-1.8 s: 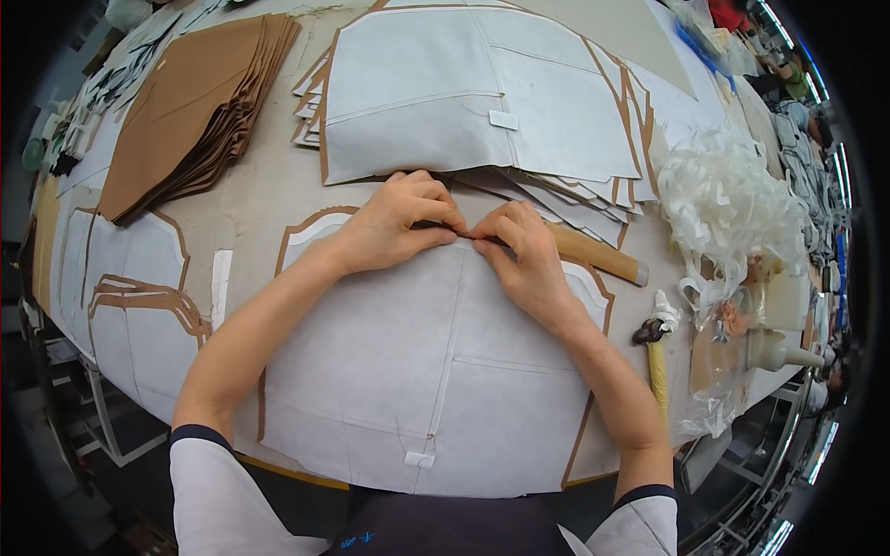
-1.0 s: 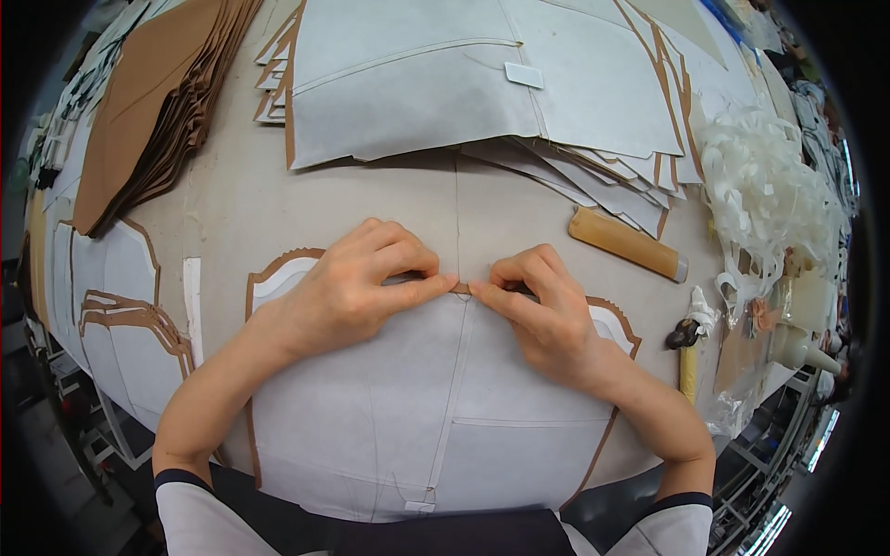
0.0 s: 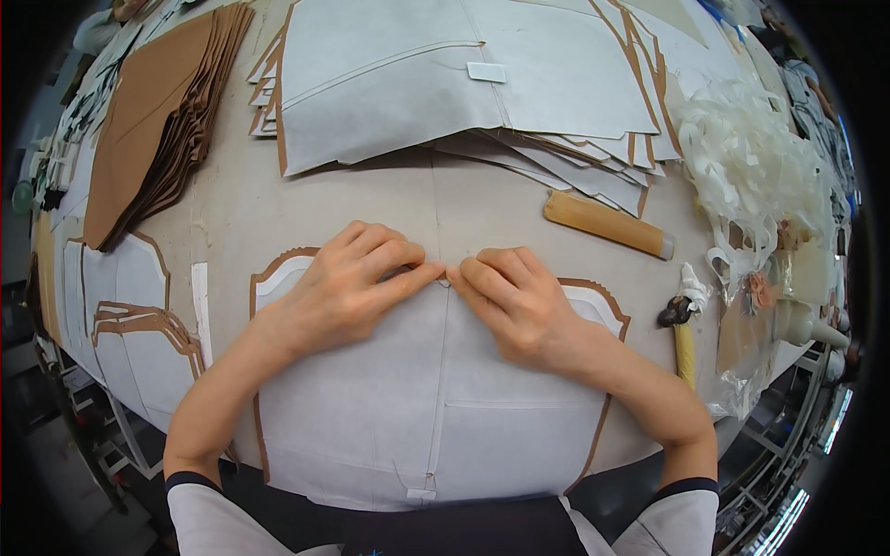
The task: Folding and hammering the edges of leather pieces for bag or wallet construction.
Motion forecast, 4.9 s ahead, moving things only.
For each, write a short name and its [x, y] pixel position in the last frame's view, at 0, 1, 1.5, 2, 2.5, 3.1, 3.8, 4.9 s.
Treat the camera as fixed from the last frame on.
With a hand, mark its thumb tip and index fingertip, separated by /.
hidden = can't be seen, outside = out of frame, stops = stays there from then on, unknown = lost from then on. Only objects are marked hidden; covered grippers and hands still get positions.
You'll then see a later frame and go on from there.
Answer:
white-lined leather panel with brown edges: [435, 385] [445, 389] [456, 390] [457, 391] stops
flat bamboo folding tool: [609, 224] [609, 224] [609, 224] [609, 224] [609, 224] [609, 224] [609, 224] [654, 306]
left hand: [397, 291]/[434, 268] [414, 301]/[461, 264] [469, 309]/[506, 268] [581, 306]/[602, 282] [580, 302]/[594, 304] [560, 299]/[598, 300] [524, 300]/[571, 278] [540, 356]/[583, 318]
right hand: [478, 305]/[462, 277] [500, 294]/[491, 272] [566, 304]/[559, 284] [602, 320]/[606, 302] [601, 319]/[606, 314] [594, 338]/[597, 320] [596, 341]/[606, 309] [636, 328]/[628, 304]

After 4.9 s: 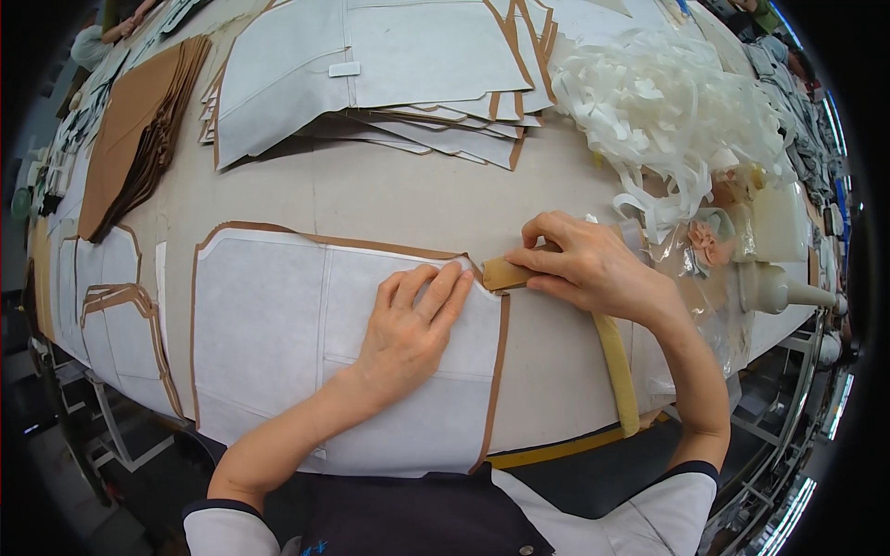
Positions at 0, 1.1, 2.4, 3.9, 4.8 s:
white-lined leather panel with brown edges: [342, 350] [340, 339] [325, 344] [276, 348] [271, 345]
flat bamboo folding tool: [545, 259] [522, 193] [483, 189] [447, 195] [447, 195]
left hand: [433, 318]/[466, 275] [431, 322]/[455, 281] [301, 271]/[301, 232] [222, 282]/[209, 258] [218, 287]/[211, 249]
right hand: [535, 287]/[517, 259] [518, 249]/[509, 244] [437, 232]/[418, 201] [233, 242]/[230, 242] [246, 241]/[218, 237]

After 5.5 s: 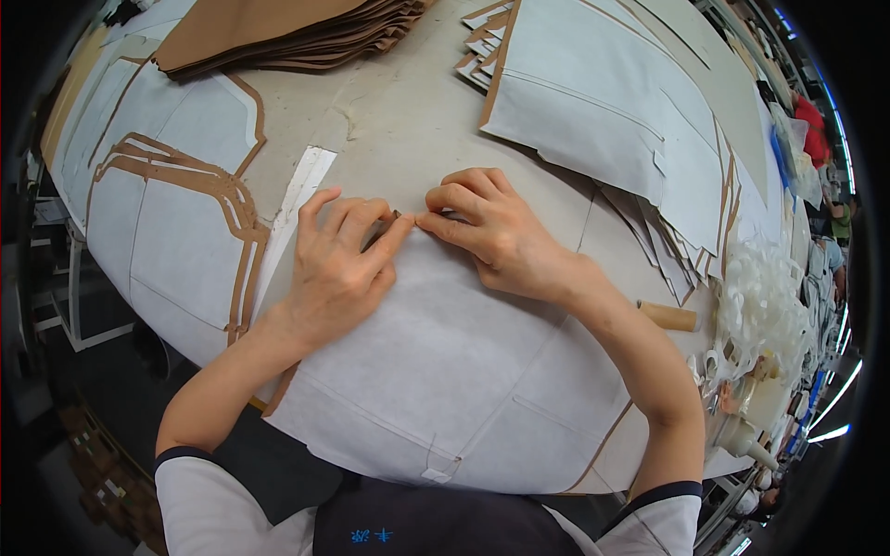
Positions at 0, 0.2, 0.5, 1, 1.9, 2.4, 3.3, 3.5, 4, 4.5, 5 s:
white-lined leather panel with brown edges: [456, 364] [456, 364] [454, 367] [448, 371] [448, 362] [447, 375] [497, 367] [500, 372] [486, 366] stops
left hand: [376, 254]/[407, 218] [368, 246]/[393, 218] [374, 259]/[400, 235] [380, 256]/[401, 232] [396, 255]/[397, 206] [395, 291]/[396, 287] [500, 333]/[534, 308] [510, 281]/[540, 251] [475, 235]/[490, 218] [459, 225]/[470, 211] [454, 223]/[471, 214]
right hand: [456, 241]/[413, 222] [453, 243]/[420, 222] [459, 229]/[419, 209] [449, 259]/[427, 241] [446, 251]/[442, 228] [449, 298]/[444, 277] [641, 334]/[647, 303] [625, 305]/[637, 281] [509, 256]/[509, 239] [487, 239]/[484, 221] [526, 292]/[529, 256]

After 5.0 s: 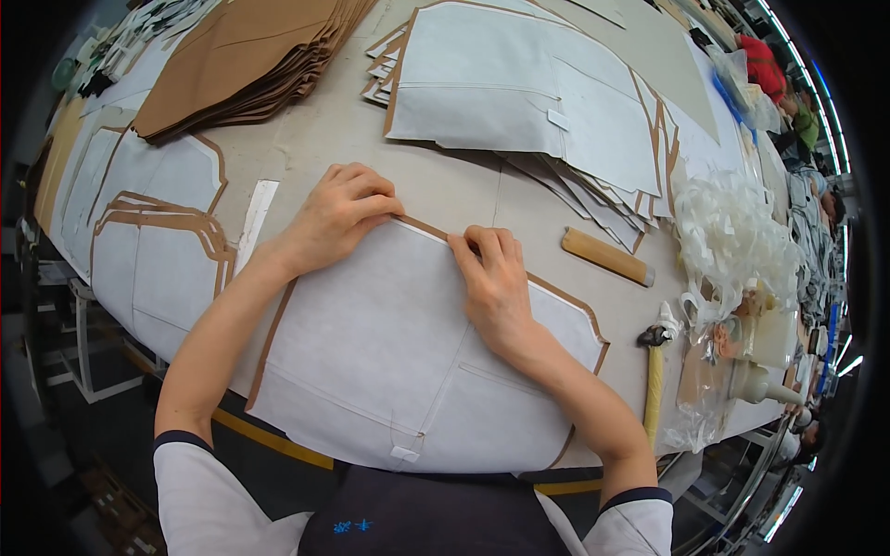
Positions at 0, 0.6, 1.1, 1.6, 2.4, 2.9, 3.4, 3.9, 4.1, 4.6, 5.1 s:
white-lined leather panel with brown edges: [431, 347] [433, 376] [440, 380] [444, 376] [448, 379] [446, 379] [444, 380] [444, 381] [443, 381] [443, 381] [430, 381]
left hand: [384, 221]/[396, 211] [362, 262]/[401, 246] [424, 303]/[461, 278] [444, 315]/[471, 288] [429, 336]/[468, 311] [435, 325]/[477, 296] [429, 320]/[471, 292] [431, 321]/[482, 293] [433, 322]/[482, 293] [436, 328]/[472, 307] [451, 336]/[477, 308]
right hand: [464, 271]/[456, 236] [482, 301]/[475, 281] [495, 314]/[492, 293] [500, 333]/[500, 299] [503, 330]/[498, 301] [510, 323]/[500, 296] [511, 337]/[506, 315] [504, 336]/[503, 313] [503, 335]/[501, 315] [504, 336]/[502, 307] [586, 268]/[599, 240]

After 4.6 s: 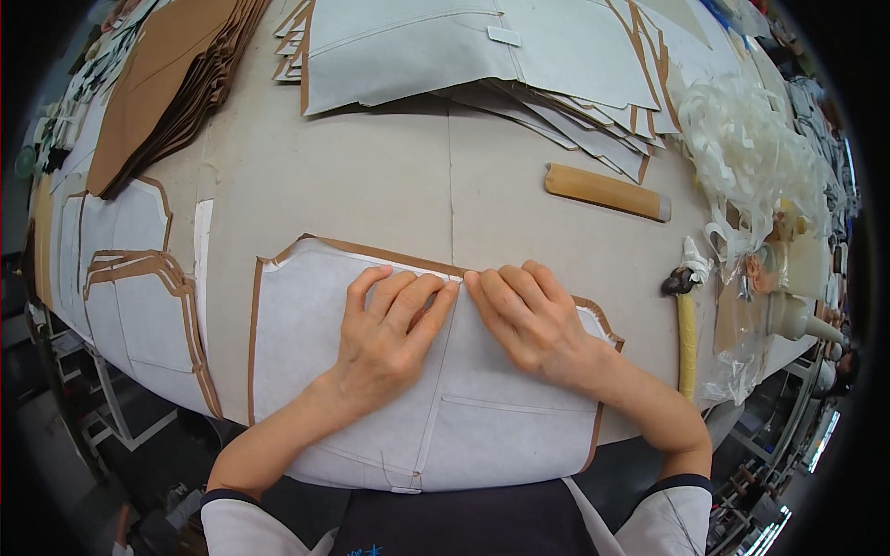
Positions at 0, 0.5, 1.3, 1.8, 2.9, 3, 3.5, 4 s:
white-lined leather panel with brown edges: [431, 375] [418, 377] [402, 369] [389, 364] [376, 363] [374, 363] [380, 366] [412, 370]
flat bamboo folding tool: [608, 192] [604, 191] [432, 183] [382, 161] [302, 139] [292, 140] [270, 168] [547, 168]
left hand: [414, 314]/[449, 284] [434, 320]/[455, 284] [380, 313]/[358, 261] [379, 318]/[350, 259] [377, 318]/[352, 266] [377, 317]/[352, 267] [375, 318]/[350, 277] [348, 298]/[326, 267]
right hand: [497, 309]/[486, 277] [585, 209]/[593, 173] [430, 244]/[394, 235] [408, 226]/[366, 228] [344, 219]/[340, 219] [338, 221]/[334, 219] [320, 243]/[313, 244] [520, 203]/[490, 176]

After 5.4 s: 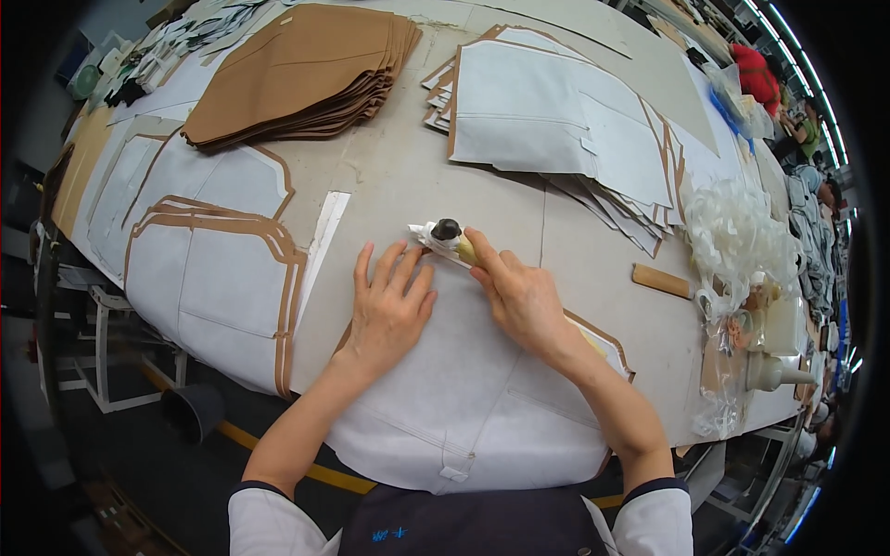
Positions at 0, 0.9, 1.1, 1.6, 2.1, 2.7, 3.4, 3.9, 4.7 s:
white-lined leather panel with brown edges: [473, 375] [475, 378] [479, 378] [492, 377] [494, 376] [494, 378] [508, 383] stops
yellow-handled hammer with wrapped head: [494, 270] [493, 276] [496, 275] [594, 323] [593, 317] [580, 324] [655, 369] [634, 372] [636, 387]
left hand: [428, 295]/[429, 267] [420, 299]/[425, 268] [426, 293]/[428, 264] [517, 336]/[532, 308] [515, 340]/[532, 310] [511, 341]/[530, 312] [545, 354]/[566, 333] [576, 372]/[601, 350] [574, 373]/[599, 353]
right hand: [474, 272]/[470, 226] [471, 274]/[468, 231] [475, 275]/[473, 233] [573, 325]/[582, 280] [569, 322]/[584, 273] [556, 325]/[565, 278] [642, 367]/[659, 333] [612, 370]/[633, 331] [615, 383]/[639, 346]

